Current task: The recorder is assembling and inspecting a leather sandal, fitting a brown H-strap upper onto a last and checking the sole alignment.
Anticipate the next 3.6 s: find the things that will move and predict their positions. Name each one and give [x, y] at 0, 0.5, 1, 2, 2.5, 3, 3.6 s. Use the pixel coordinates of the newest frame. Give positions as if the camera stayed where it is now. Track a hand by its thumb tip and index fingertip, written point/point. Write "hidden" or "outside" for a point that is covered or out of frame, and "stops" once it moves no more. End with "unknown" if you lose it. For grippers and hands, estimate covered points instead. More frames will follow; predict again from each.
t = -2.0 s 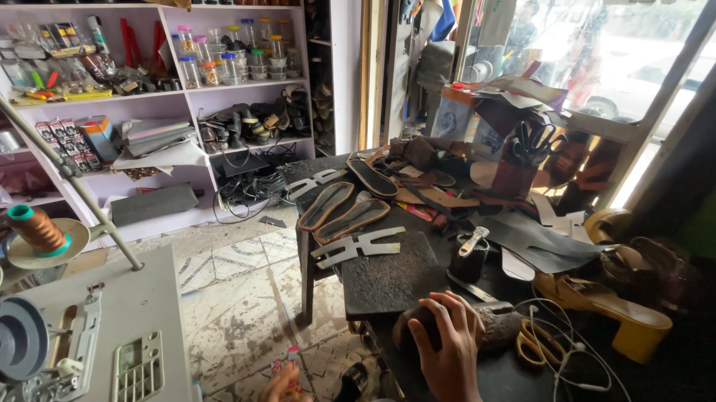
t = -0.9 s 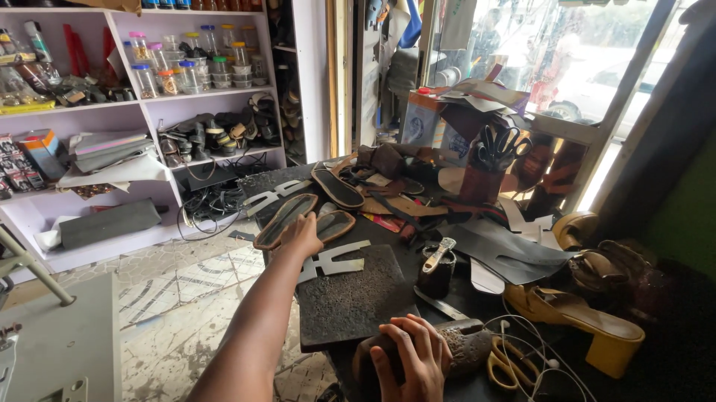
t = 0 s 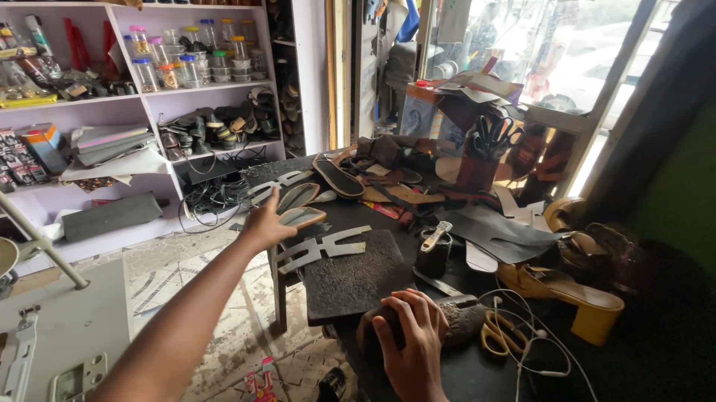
tan sandal sole with dark underside: [293, 221] [243, 268] [221, 355] [291, 200] [313, 216] stops
tan sandal sole with dark underside: [293, 201] [293, 201] [293, 201] [293, 201] [280, 181] [278, 171] [224, 355]
dark worn shoe last: [431, 324] [426, 349] [415, 379] hidden hidden [429, 293] [416, 357]
left hand: [293, 235]/[271, 187] [229, 266]/[214, 245] [167, 387]/[234, 348] [287, 209]/[273, 176] [284, 190]/[265, 176] [285, 185]/[261, 174] outside/[218, 351]
right hand: [378, 317]/[387, 302] [365, 335]/[396, 345] [424, 332]/[421, 369] unknown

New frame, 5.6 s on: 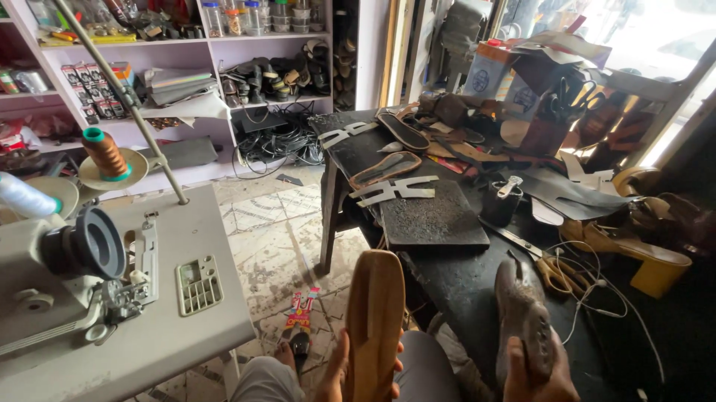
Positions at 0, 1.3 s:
tan sandal sole with dark underside: [374, 329] [332, 311]
left hand: [334, 334]/[387, 324] [308, 323]/[341, 319]
right hand: [517, 343]/[550, 328] [569, 263]/[581, 259]

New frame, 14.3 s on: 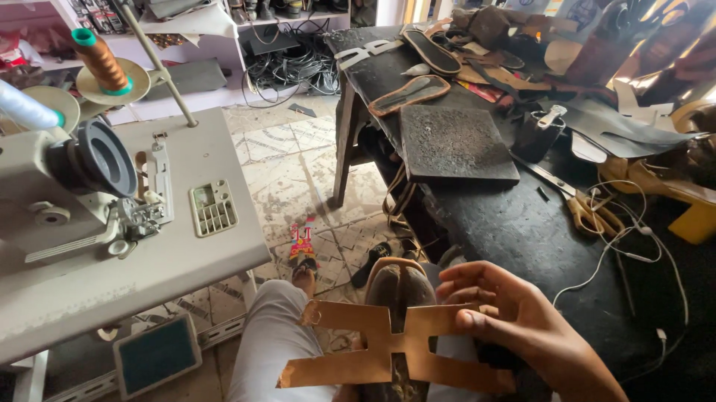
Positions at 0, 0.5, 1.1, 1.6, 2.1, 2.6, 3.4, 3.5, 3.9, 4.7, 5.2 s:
tan sandal sole with dark underside: hidden hidden [419, 283] [400, 278] [397, 277] [398, 279] [399, 281] [399, 282] [399, 282] [390, 273] [383, 267]
dark worn shoe last: hidden hidden [421, 325] [402, 319] [406, 314] [409, 317] [409, 314] [411, 314] [412, 314] [389, 311] [378, 307]
brown H-strap upper with pale backing: [397, 344] [408, 355] [415, 367] [406, 358] [409, 356] [412, 360] [416, 361] [420, 362] [417, 361] [382, 339] [364, 334]
right hand: [455, 310]/[444, 280] [430, 327]/[423, 301] [437, 338]/[425, 303] [431, 332]/[423, 306] [437, 333]/[428, 302] [436, 333]/[428, 303] [442, 334]/[432, 298] [444, 335]/[433, 298] [442, 336]/[434, 299] [405, 316]/[405, 295] [417, 316]/[426, 312]

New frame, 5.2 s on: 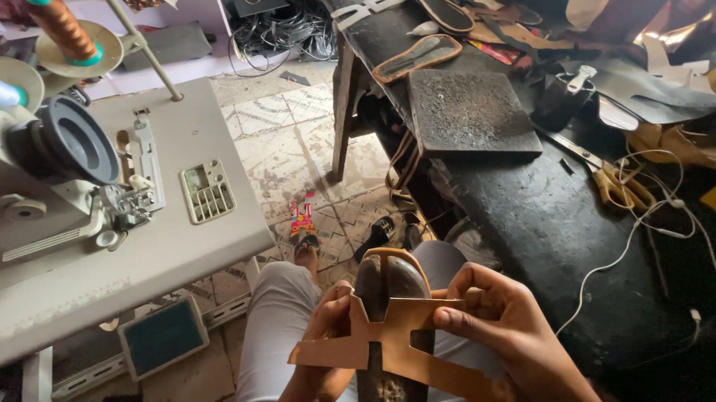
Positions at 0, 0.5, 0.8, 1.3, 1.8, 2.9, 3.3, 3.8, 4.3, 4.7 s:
brown H-strap upper with pale backing: [377, 332] [371, 334] [374, 336] [384, 339] [384, 345] [390, 353] [387, 353] [388, 351] [391, 356] [393, 355]
left hand: [345, 298]/[346, 302] [338, 298]/[341, 299] [331, 301]/[336, 308] [326, 300]/[330, 311] [330, 306]/[334, 312] [326, 319]/[337, 319] [327, 319]/[333, 323] [332, 319]/[334, 328] [339, 315]/[341, 326] [332, 312]/[334, 324]
right hand: [438, 315]/[446, 308] [448, 308]/[459, 307] [452, 307]/[461, 309] [452, 303]/[456, 304] [448, 302]/[455, 303] [454, 302]/[461, 305] [453, 314]/[457, 310] [453, 300]/[453, 306] [450, 298]/[447, 305] [449, 295]/[449, 303]

